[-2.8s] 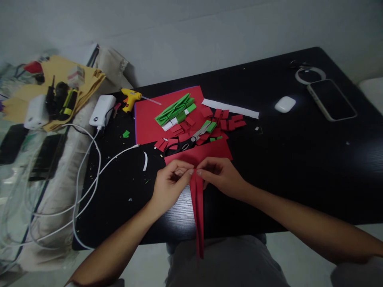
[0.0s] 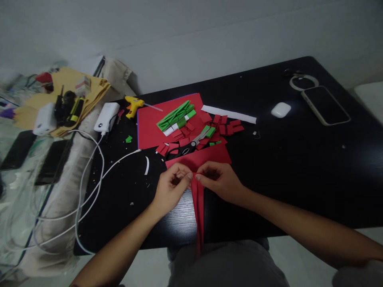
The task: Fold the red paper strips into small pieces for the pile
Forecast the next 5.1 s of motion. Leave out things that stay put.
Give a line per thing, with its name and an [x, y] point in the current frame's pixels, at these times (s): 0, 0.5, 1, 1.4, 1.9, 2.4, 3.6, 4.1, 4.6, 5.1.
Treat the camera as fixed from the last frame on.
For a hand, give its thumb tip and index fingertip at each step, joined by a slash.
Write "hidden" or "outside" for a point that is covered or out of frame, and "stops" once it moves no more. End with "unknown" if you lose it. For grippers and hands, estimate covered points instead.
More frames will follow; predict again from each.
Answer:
long folded red paper strip: [198, 212] [199, 211] [199, 212] [198, 210] [197, 210] [198, 208] [196, 192] [195, 186] [197, 174] [200, 164]
left hand: [193, 173]/[192, 177] [193, 172]/[192, 175] [193, 172]/[192, 177] [195, 172]/[193, 177] [194, 171]/[192, 178] [198, 173]/[194, 178] [202, 175]/[194, 181] [200, 174]/[198, 179] [197, 174]/[195, 183] [191, 176]/[194, 172]
right hand: [196, 177]/[196, 178] [196, 175]/[197, 176] [197, 175]/[196, 170] [196, 173]/[195, 171] [196, 173]/[195, 171] [197, 170]/[196, 167] [202, 162]/[202, 158] [206, 155]/[208, 152] [212, 147]/[215, 143] [219, 139]/[222, 135]

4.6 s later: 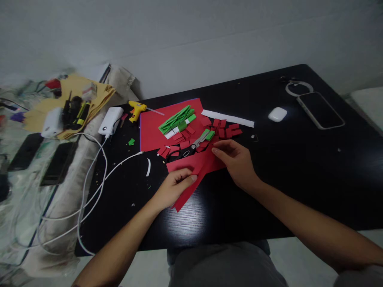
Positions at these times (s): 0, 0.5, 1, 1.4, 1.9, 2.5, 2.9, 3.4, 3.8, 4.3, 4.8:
long folded red paper strip: [197, 175] [200, 165] [199, 157] [194, 154] [200, 179] [203, 183] [206, 187] [207, 189] [209, 197] [209, 199] [207, 212]
left hand: [198, 176]/[195, 185] [191, 177]/[194, 174] [180, 165]/[181, 160] [167, 157]/[169, 153] [176, 167]/[180, 165] [184, 166]/[185, 165] [191, 173]/[189, 167] [188, 169]/[188, 165] [188, 173]/[188, 163] [190, 173]/[186, 164] [198, 183]/[193, 170]
right hand: [212, 149]/[214, 146] [218, 142]/[221, 138] [218, 144]/[218, 138] [217, 147]/[215, 142] [198, 174]/[195, 181] [193, 175]/[194, 185] [192, 177]/[192, 184] [193, 175]/[195, 183] [190, 183]/[196, 186] [191, 185]/[198, 185] [194, 179]/[198, 178]

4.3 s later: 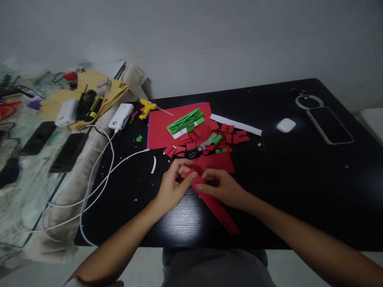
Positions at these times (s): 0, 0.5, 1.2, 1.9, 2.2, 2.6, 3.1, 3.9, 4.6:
long folded red paper strip: [212, 202] [210, 214] [212, 214] [201, 210] [202, 210] [203, 211] [203, 212] [210, 214] [225, 204]
left hand: [195, 174]/[192, 164] [203, 185]/[198, 171] [202, 183]/[199, 173] [201, 179]/[200, 174] [199, 178]/[199, 173] [199, 175]/[196, 179] [198, 174]/[196, 180] [200, 177]/[199, 176] [196, 177]/[196, 181]
right hand: [195, 186]/[202, 187] [199, 180]/[203, 180] [199, 178]/[203, 180] [200, 177]/[202, 178] [200, 177]/[202, 178] [200, 176]/[203, 178] [200, 175]/[203, 178] [202, 178]/[202, 180] [200, 182]/[202, 186]

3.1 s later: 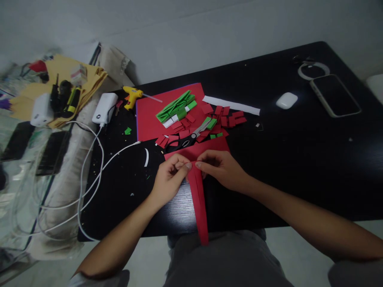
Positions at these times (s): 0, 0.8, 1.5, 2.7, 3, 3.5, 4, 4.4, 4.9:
long folded red paper strip: [199, 202] [207, 203] [221, 191] [220, 189] [221, 190] stops
left hand: [192, 163]/[190, 170] [194, 166]/[193, 165] [191, 166]/[190, 171] [192, 165]/[192, 159] [192, 164]/[191, 168] stops
right hand: [194, 164]/[197, 167] [196, 167]/[197, 169] [194, 171]/[197, 175] [195, 165]/[196, 169] [194, 168]/[195, 172] stops

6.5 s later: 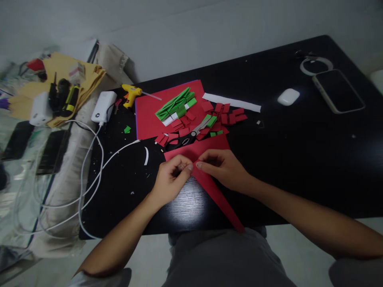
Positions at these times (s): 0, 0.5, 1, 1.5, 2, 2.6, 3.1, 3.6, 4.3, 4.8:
left hand: [193, 165]/[192, 172] [192, 166]/[191, 172] [192, 166]/[191, 172] [191, 166]/[190, 172] [192, 168]/[195, 163] [192, 168]/[191, 171] stops

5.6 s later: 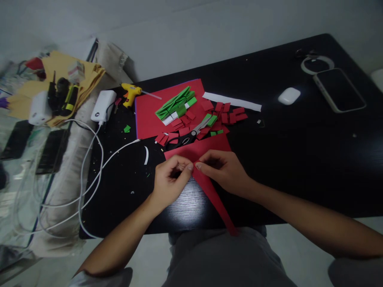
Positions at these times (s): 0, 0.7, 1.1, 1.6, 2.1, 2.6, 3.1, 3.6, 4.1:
long folded red paper strip: [214, 197] [212, 198] [212, 197] [212, 196] [213, 193] [213, 192] [214, 193] [214, 190] [214, 185]
left hand: [192, 165]/[192, 169] [192, 164]/[191, 168] [190, 162]/[190, 167] [188, 161]/[188, 166] [188, 159]/[187, 164] [190, 159]/[190, 156] [188, 160]/[192, 156] [188, 156]/[188, 161] [192, 157]/[190, 163]
right hand: [196, 165]/[198, 168] [195, 165]/[196, 169] [195, 164]/[194, 168] [193, 164]/[193, 168] [191, 165]/[189, 175] [191, 164]/[190, 174] [192, 164]/[191, 174] stops

